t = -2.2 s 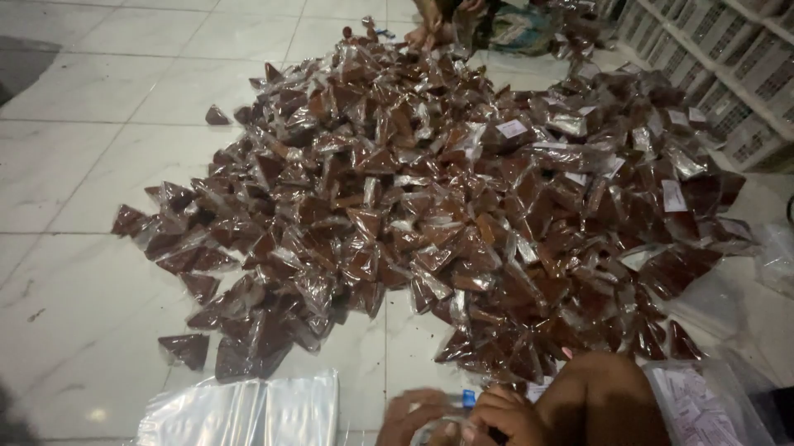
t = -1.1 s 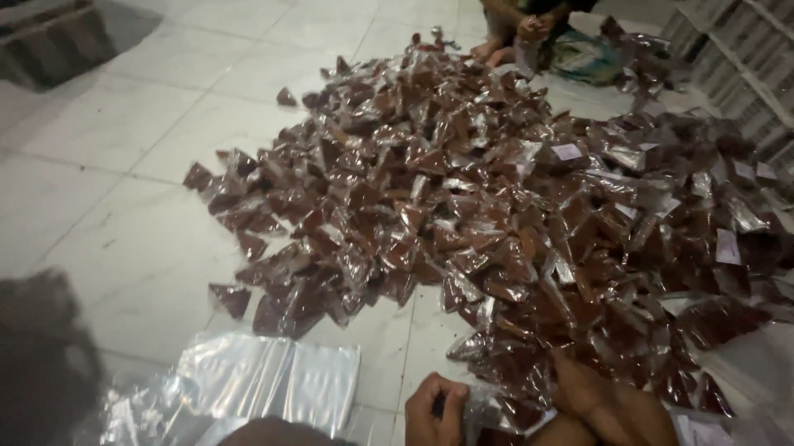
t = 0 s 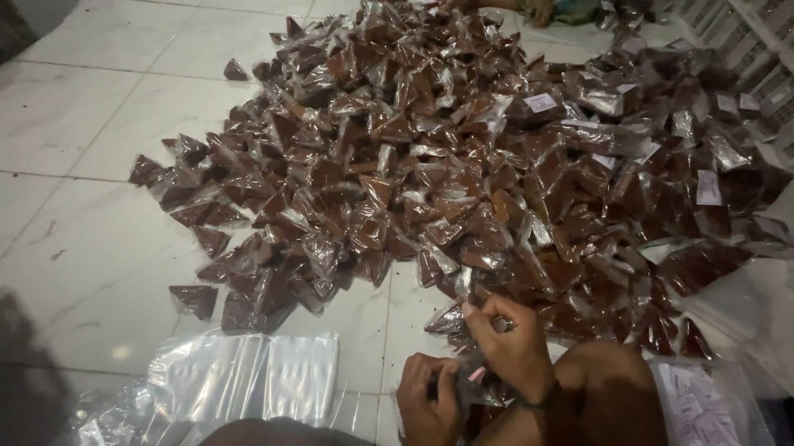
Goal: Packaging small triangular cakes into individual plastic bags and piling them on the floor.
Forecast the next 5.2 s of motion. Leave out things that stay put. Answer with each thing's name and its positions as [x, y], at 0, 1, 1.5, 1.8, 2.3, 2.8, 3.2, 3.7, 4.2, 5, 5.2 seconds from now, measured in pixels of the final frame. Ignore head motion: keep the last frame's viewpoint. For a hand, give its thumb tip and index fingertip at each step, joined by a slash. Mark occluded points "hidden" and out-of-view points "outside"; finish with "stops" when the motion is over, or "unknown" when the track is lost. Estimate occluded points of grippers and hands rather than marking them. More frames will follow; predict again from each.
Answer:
filled clear bag of cakes with label: [478, 382] [472, 388] [484, 285] [601, 94] stops
small pink stapler: [500, 325] [548, 352] hidden hidden hidden hidden hidden hidden hidden hidden hidden
long clear plastic bag: hidden hidden hidden hidden hidden hidden [340, 362] [388, 340] [375, 342] [372, 336] [373, 325]
left hand: [451, 370]/[457, 371] [447, 408]/[445, 396] [393, 352]/[385, 346] unknown
right hand: [470, 314]/[482, 336] [542, 281]/[541, 301] [521, 308]/[516, 294] [514, 237]/[514, 220] [390, 374]/[376, 356] [462, 382]/[444, 386] [459, 352]/[458, 357] [394, 345]/[394, 334] [414, 304]/[408, 293] [417, 312]/[416, 304] [420, 314]/[420, 296]

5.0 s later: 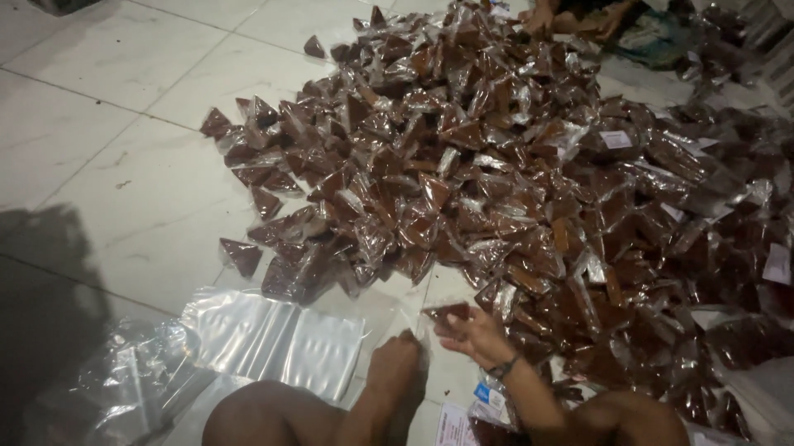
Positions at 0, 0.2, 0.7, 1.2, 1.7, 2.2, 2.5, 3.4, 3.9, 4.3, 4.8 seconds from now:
long clear plastic bag: [403, 332] [407, 322] [406, 321] [406, 318] [409, 320] [404, 328] [399, 315] [425, 333] [415, 317] [417, 336] [417, 336]
wrapped triangular brown cake: [449, 315] [453, 311] [437, 323] [438, 328] [438, 328] [423, 327] [425, 304] [434, 340] [424, 328] stops
wrapped triangular brown cake: hidden hidden hidden [480, 245] [518, 310] [437, 334] [440, 338] [447, 348] hidden hidden hidden
wrapped triangular brown cake: hidden hidden hidden hidden hidden hidden hidden hidden hidden [454, 249] [394, 296]
left hand: [417, 363]/[414, 362] [418, 349]/[414, 349] [413, 334]/[411, 319] [412, 349]/[417, 346] [413, 345]/[419, 344] [419, 363]/[420, 348] [412, 351]/[412, 347] [441, 370]/[453, 350] [422, 358]/[433, 343] [430, 329]/[416, 289] [400, 300]/[405, 279]
right hand: [451, 320]/[450, 312] [454, 322]/[456, 305] [454, 338]/[450, 329] [499, 254]/[486, 234] [521, 309]/[508, 308] [430, 331]/[432, 317] [443, 322]/[427, 297] [445, 360]/[454, 339] [447, 315]/[439, 281] [456, 263]/[452, 254] [377, 245]/[387, 231]

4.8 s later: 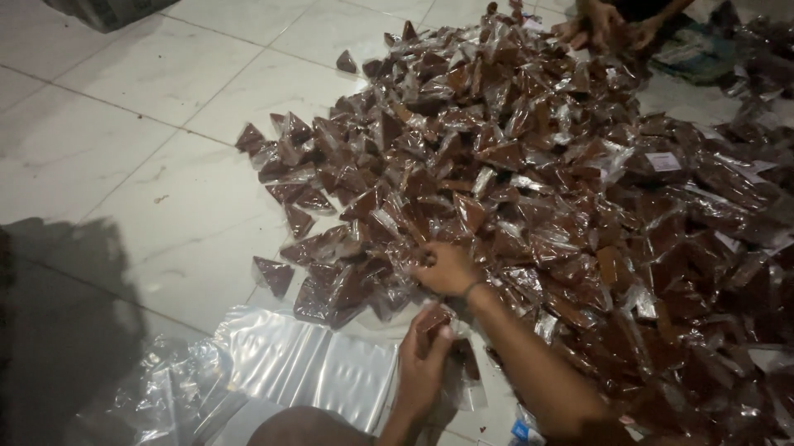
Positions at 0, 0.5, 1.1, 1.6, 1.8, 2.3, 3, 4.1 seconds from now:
wrapped triangular brown cake: [431, 327] [436, 339] [486, 407] [526, 398] [529, 387] [489, 367] [481, 388] [482, 421]
left hand: [438, 333]/[442, 309] [415, 324]/[454, 333] [467, 365]/[480, 390] outside/[542, 417] [526, 439]/[528, 438] [469, 378]/[487, 383] [468, 374]/[469, 350] [451, 383]/[420, 345]
right hand: [411, 271]/[420, 256] [483, 316]/[467, 288] [488, 425]/[479, 388] [539, 382]/[521, 377] [545, 383]/[522, 375] [482, 387]/[497, 365] [505, 400]/[482, 382] [495, 408]/[482, 410]

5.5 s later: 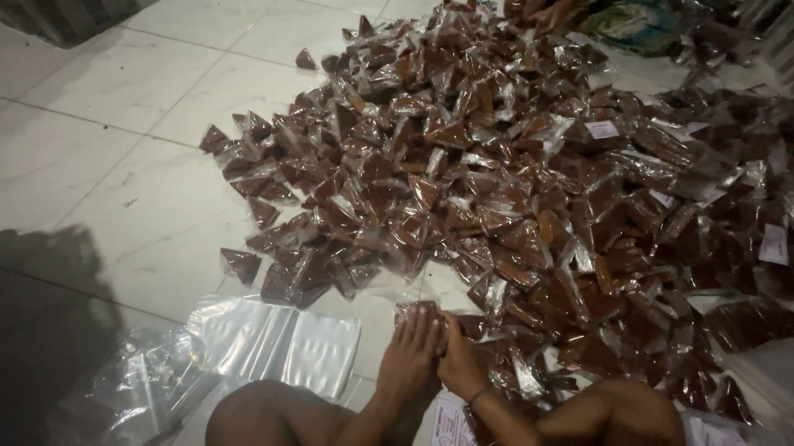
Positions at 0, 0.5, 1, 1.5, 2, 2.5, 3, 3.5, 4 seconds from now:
long clear plastic bag: [417, 315] [405, 319] [399, 312] [400, 315] [397, 304] [399, 301] [393, 298] stops
wrapped triangular brown cake: [434, 330] [410, 329] hidden hidden hidden hidden hidden hidden hidden
wrapped triangular brown cake: hidden hidden hidden hidden hidden [410, 250] [426, 268] [383, 335] [387, 309]
left hand: [439, 356]/[434, 318] [401, 359]/[374, 330] [418, 370]/[382, 333] [421, 370]/[395, 330] [416, 359]/[404, 320] [410, 355]/[405, 334] [417, 310]/[394, 284] [349, 292]/[373, 290] [367, 285]/[390, 275]
right hand: [441, 353]/[442, 309] [425, 359]/[426, 319] [421, 351]/[412, 334] [409, 335]/[413, 309] [427, 300]/[400, 289] [422, 265]/[404, 255] [444, 276]/[436, 268] [412, 232]/[394, 206] [435, 183]/[442, 181]

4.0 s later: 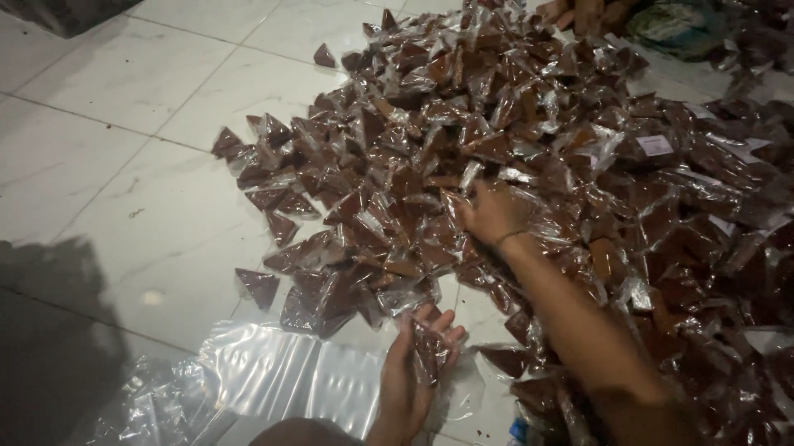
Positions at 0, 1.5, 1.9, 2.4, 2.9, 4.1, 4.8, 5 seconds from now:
long clear plastic bag: [416, 310] [416, 310] [416, 310] [429, 344] [426, 331] [433, 338] [430, 336] [423, 328]
wrapped triangular brown cake: [428, 351] [476, 438] [488, 414] [554, 391] [492, 389] [464, 376] hidden hidden
wrapped triangular brown cake: [457, 208] [494, 433] [502, 419] [567, 396] [502, 395] hidden hidden hidden
wrapped triangular brown cake: hidden hidden hidden hidden hidden hidden [501, 262] [457, 299]
left hand: [408, 325]/[428, 310] [436, 365]/[517, 403] [424, 361]/[483, 377] [450, 371]/[451, 366] [444, 399]/[448, 379] [479, 437]/[486, 411] [466, 383]/[451, 363] [438, 348]/[418, 327]
right hand: [473, 206]/[479, 202] outside/[471, 412] outside/[501, 383] [567, 393]/[535, 367] [495, 403]/[504, 362] [482, 373]/[477, 387] [517, 290]/[515, 269] [465, 314]/[470, 300]

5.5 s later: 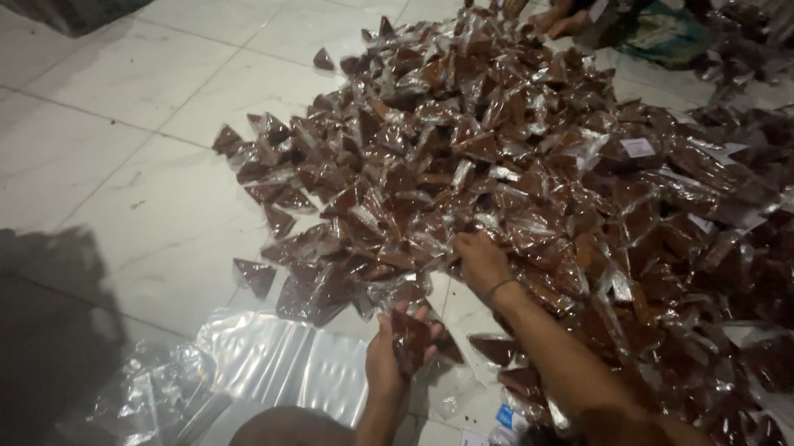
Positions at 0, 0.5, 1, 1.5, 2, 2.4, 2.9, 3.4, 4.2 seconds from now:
long clear plastic bag: [407, 310] [407, 310] [407, 310] [407, 310] [407, 310] [417, 332] [413, 331] [411, 327] [409, 340]
wrapped triangular brown cake: [409, 339] [428, 351] [443, 367] [442, 369] [444, 360] [486, 428] [441, 389] hidden hidden
wrapped triangular brown cake: [462, 245] [492, 346] [515, 371] [456, 372] [455, 366] [490, 419] [449, 385] hidden hidden
left hand: [382, 316]/[403, 305] [404, 326]/[427, 312] [420, 341]/[446, 325] [415, 358]/[441, 330] [416, 359]/[431, 332] [451, 399]/[451, 384] [438, 405]/[404, 379] [428, 395]/[405, 353] [401, 329]/[371, 314]
right hand: [466, 254]/[448, 244] [505, 355]/[500, 358] [515, 390]/[512, 358] [449, 394]/[455, 355] [449, 392]/[463, 359] outside/[499, 419] [443, 402]/[439, 383] [434, 392]/[446, 351] [443, 396]/[442, 335]

